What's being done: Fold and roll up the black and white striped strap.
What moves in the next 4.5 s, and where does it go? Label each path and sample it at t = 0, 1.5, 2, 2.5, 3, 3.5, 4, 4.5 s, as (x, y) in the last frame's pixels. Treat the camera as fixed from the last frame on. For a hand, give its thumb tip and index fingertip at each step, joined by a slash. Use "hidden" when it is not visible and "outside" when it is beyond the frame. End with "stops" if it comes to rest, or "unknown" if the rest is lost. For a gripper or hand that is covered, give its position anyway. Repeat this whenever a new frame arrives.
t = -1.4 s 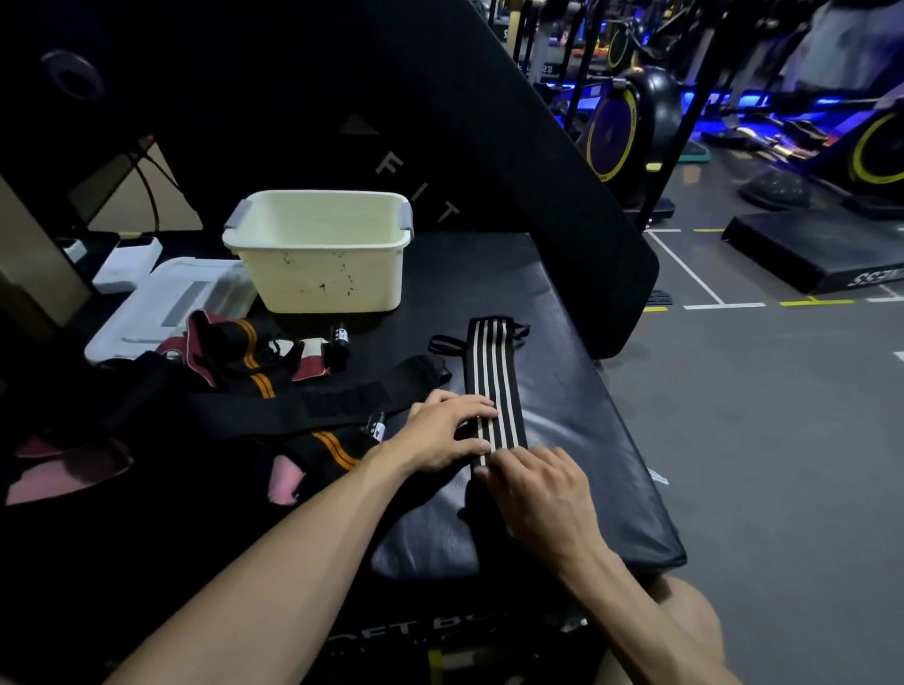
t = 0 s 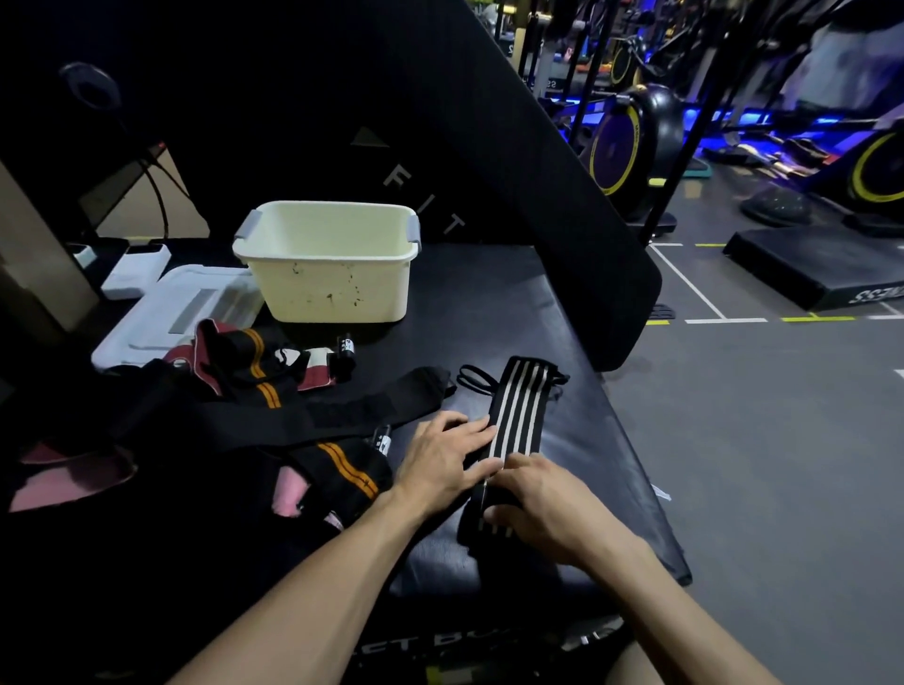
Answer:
black and white striped strap: (514, 431) (516, 420) (521, 419) (521, 418) (523, 409) (521, 408) (521, 416) (490, 446)
left hand: (503, 457)/(495, 422) (483, 437)/(496, 419) (482, 448)/(498, 429) (485, 439)/(493, 428) (481, 437)/(495, 424) (491, 449)/(496, 424) (492, 448)/(496, 435) (460, 436)/(449, 423)
right hand: (484, 503)/(480, 475) (497, 479)/(498, 440) (495, 474)/(496, 446) (501, 436)/(497, 417) (495, 432)/(508, 424) (500, 445)/(506, 397) (496, 465)/(512, 412) (482, 456)/(491, 432)

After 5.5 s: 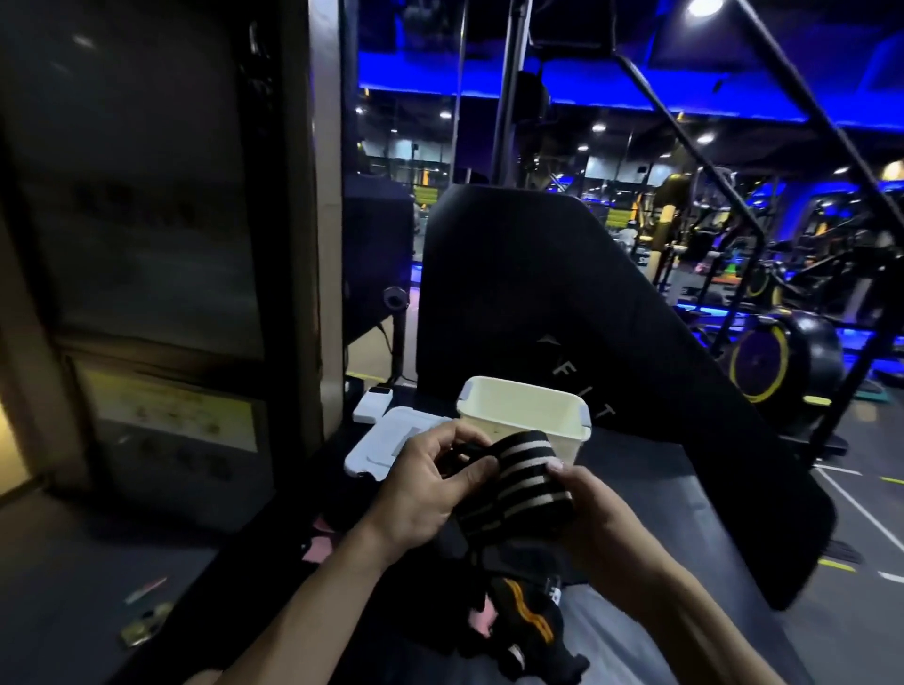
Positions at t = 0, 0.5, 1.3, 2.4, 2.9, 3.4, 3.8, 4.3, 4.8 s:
black and white striped strap: (516, 484) (492, 485) (506, 512) (518, 516) (498, 551) (509, 529) (518, 545) (508, 584) (501, 545)
left hand: (498, 461)/(492, 450) (486, 456)/(481, 450) (481, 495)/(478, 484) (464, 464)/(468, 474) (477, 519)/(487, 525) (477, 508)/(490, 518) (497, 513)/(500, 516) (488, 539)/(491, 545) (499, 525)/(490, 517)
right hand: (536, 466)/(509, 474) (519, 471)/(486, 477) (509, 505)/(477, 512) (508, 543)/(495, 516) (501, 540)/(482, 525) (531, 508)/(480, 524) (527, 509)/(498, 546) (502, 540)/(511, 603) (512, 518)/(493, 537)

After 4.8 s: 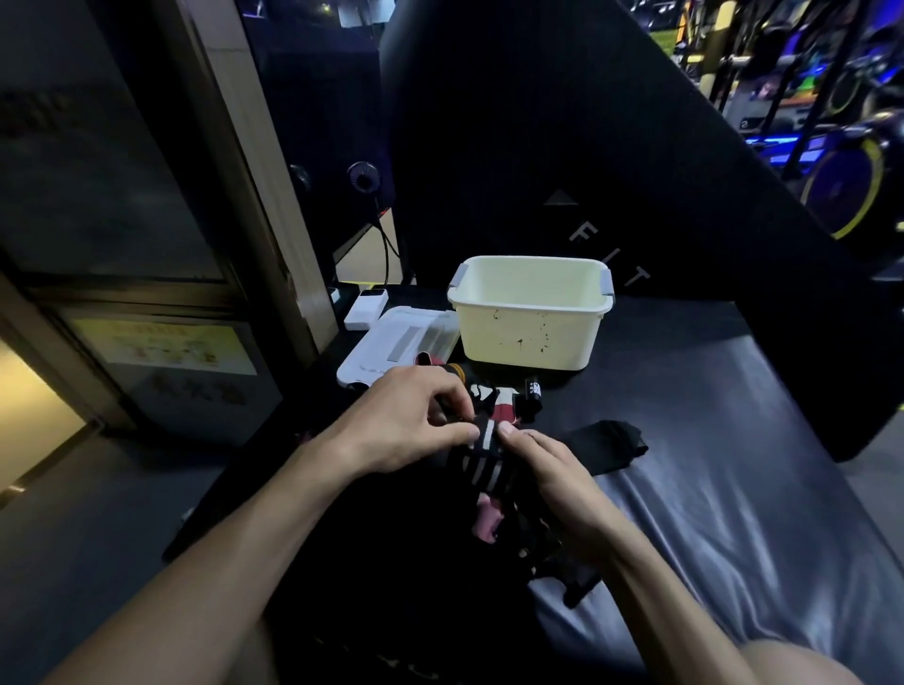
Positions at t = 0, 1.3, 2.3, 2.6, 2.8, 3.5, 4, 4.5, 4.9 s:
black and white striped strap: (484, 453) (467, 406) (509, 510) (491, 517) (493, 474) (531, 429) (528, 438) (512, 420) (509, 426)
left hand: (479, 431)/(468, 423) (454, 391)/(448, 378) (496, 479)/(527, 487) (501, 482)/(508, 496) (519, 434)/(502, 451) (532, 459)/(522, 451) (514, 431)/(504, 424) (495, 414)/(493, 422) (487, 412)/(488, 420)
right hand: (495, 421)/(479, 443) (501, 446)/(511, 446) (513, 451)/(531, 453) (507, 486)/(511, 465) (512, 456)/(500, 444) (532, 431)/(543, 424) (537, 423)/(524, 443) (535, 411)/(523, 411) (527, 416)/(516, 409)

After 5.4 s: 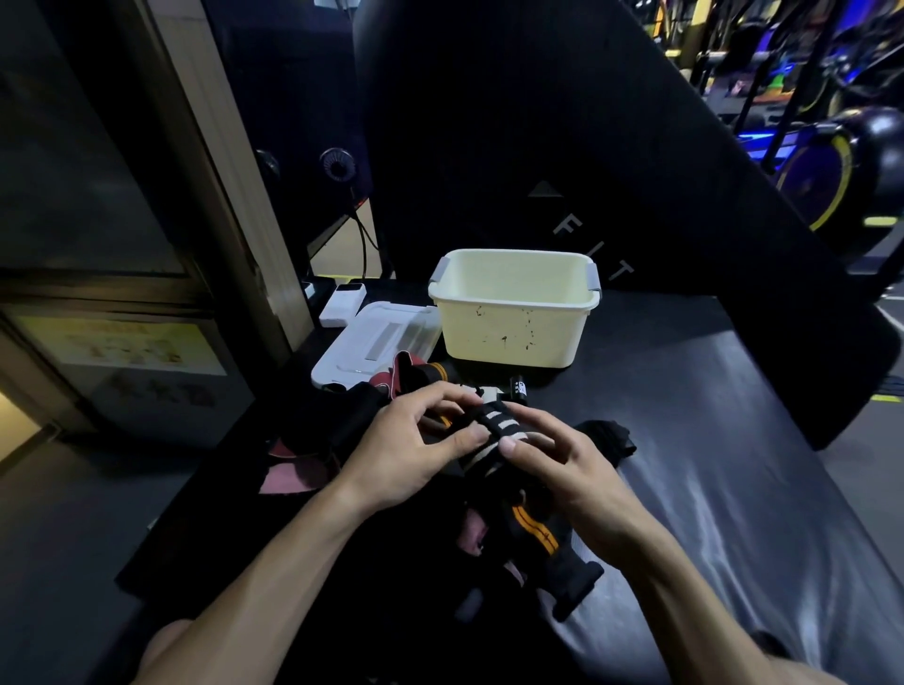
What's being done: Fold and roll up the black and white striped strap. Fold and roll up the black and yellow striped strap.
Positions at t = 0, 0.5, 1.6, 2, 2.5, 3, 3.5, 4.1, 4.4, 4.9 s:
black and white striped strap: (493, 434) (503, 436) (479, 343) (465, 353) stops
black strap with yellow-orange stripes: (531, 528) (531, 528) (531, 528) (531, 528) (450, 419) (452, 415) (436, 314) (329, 294) (346, 215) (286, 159)
left hand: (484, 428)/(484, 402) (491, 432)/(502, 407) (494, 360)/(476, 318) (481, 357)/(449, 331) (410, 386)/(446, 365) (434, 367)/(435, 366) (386, 230)/(400, 235) (273, 127)/(295, 135) (278, 9)/(305, 5) outside
right hand: (500, 440)/(496, 402) (502, 442)/(505, 409) (562, 374)/(536, 383) (552, 384)/(525, 393) (550, 397)/(523, 403) (499, 500)/(485, 464) (474, 506)/(494, 403) (510, 517)/(476, 465) (435, 348)/(447, 283) (266, 238)/(354, 73)

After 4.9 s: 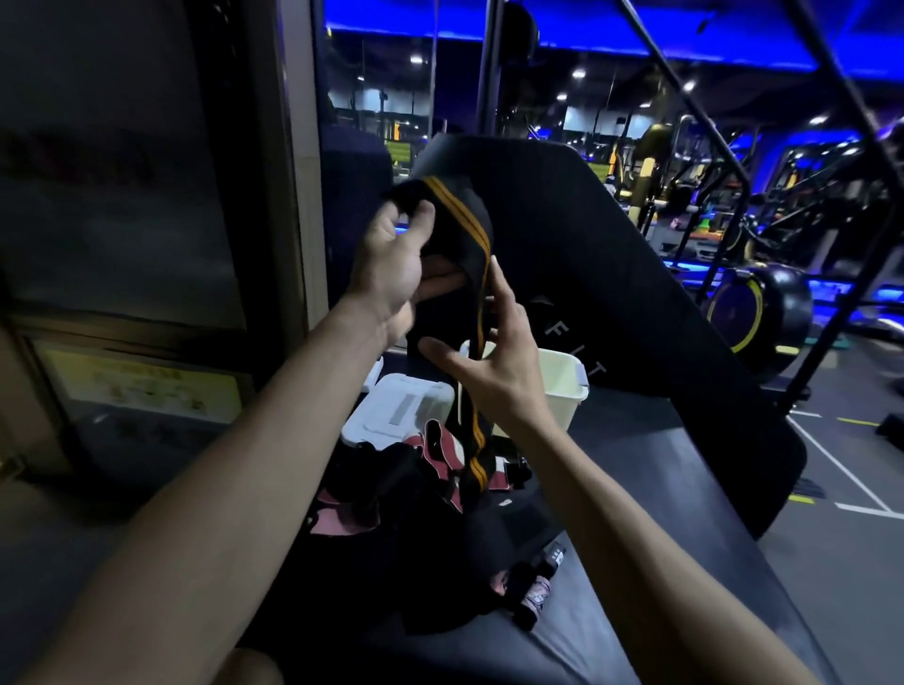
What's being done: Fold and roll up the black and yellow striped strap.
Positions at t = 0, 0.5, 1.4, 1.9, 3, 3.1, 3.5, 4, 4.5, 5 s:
black strap with yellow-orange stripes: (476, 311) (413, 398) (532, 370) (586, 406) (666, 519) (661, 512) (663, 547) (667, 559) (658, 544) (644, 510)
left hand: (430, 207)/(436, 208) (396, 281)/(398, 282) (494, 494)/(491, 485) (424, 471)/(450, 456) (651, 589)/(640, 583) (655, 595)/(638, 583) (654, 585)/(641, 612) (666, 608)/(649, 623) (642, 585)/(623, 590) (414, 517)/(416, 504)
right hand: (430, 341)/(495, 259) (429, 356)/(435, 285) (587, 279)/(590, 264) (644, 382)/(673, 358) (677, 461)/(682, 426) (671, 453)/(679, 422) (641, 492)/(653, 481) (632, 521)/(638, 490) (617, 512)/(617, 487) (499, 566)/(465, 505)

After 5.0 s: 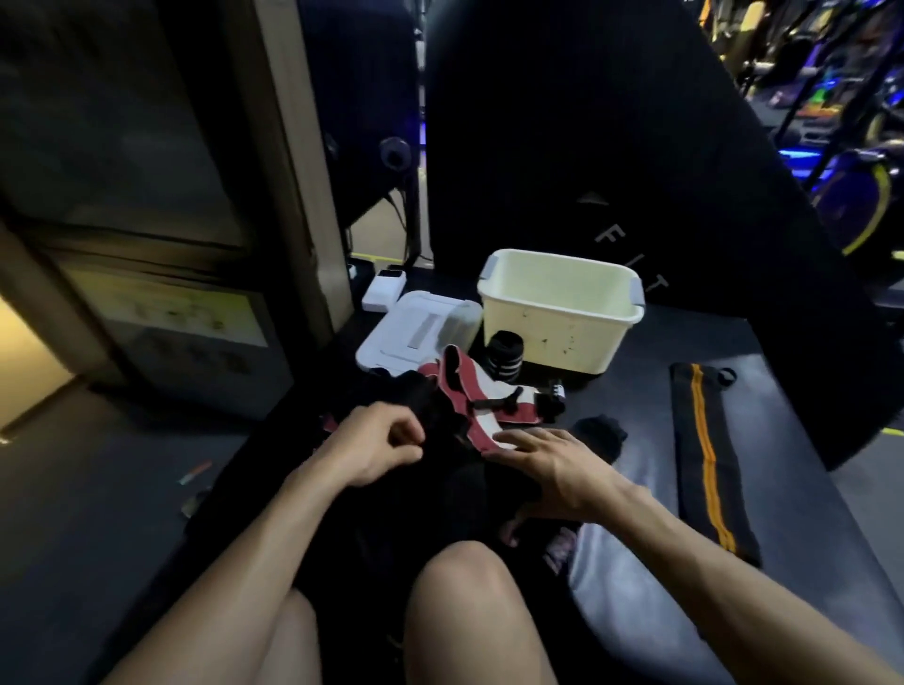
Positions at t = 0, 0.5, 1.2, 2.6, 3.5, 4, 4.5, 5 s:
black strap with yellow-orange stripes: hidden hidden (460, 423) (633, 388) (677, 434) (754, 429) (708, 461) (729, 481)
plain black velcro strap: (530, 473) (539, 425) (510, 418) stops
left hand: (420, 460)/(421, 446) (396, 463)/(401, 462) (461, 398)/(455, 398) (563, 398)/(566, 448) (661, 413)/(661, 391) (738, 393)/(743, 367) (695, 399)/(678, 382) (721, 455)/(721, 450)
right hand: (517, 514)/(481, 445) (532, 406)/(523, 401) (486, 481)/(497, 406) (687, 386)/(679, 387) (704, 469)/(700, 436) (757, 454)/(759, 422) (741, 457)/(745, 433) (734, 541)/(751, 477)

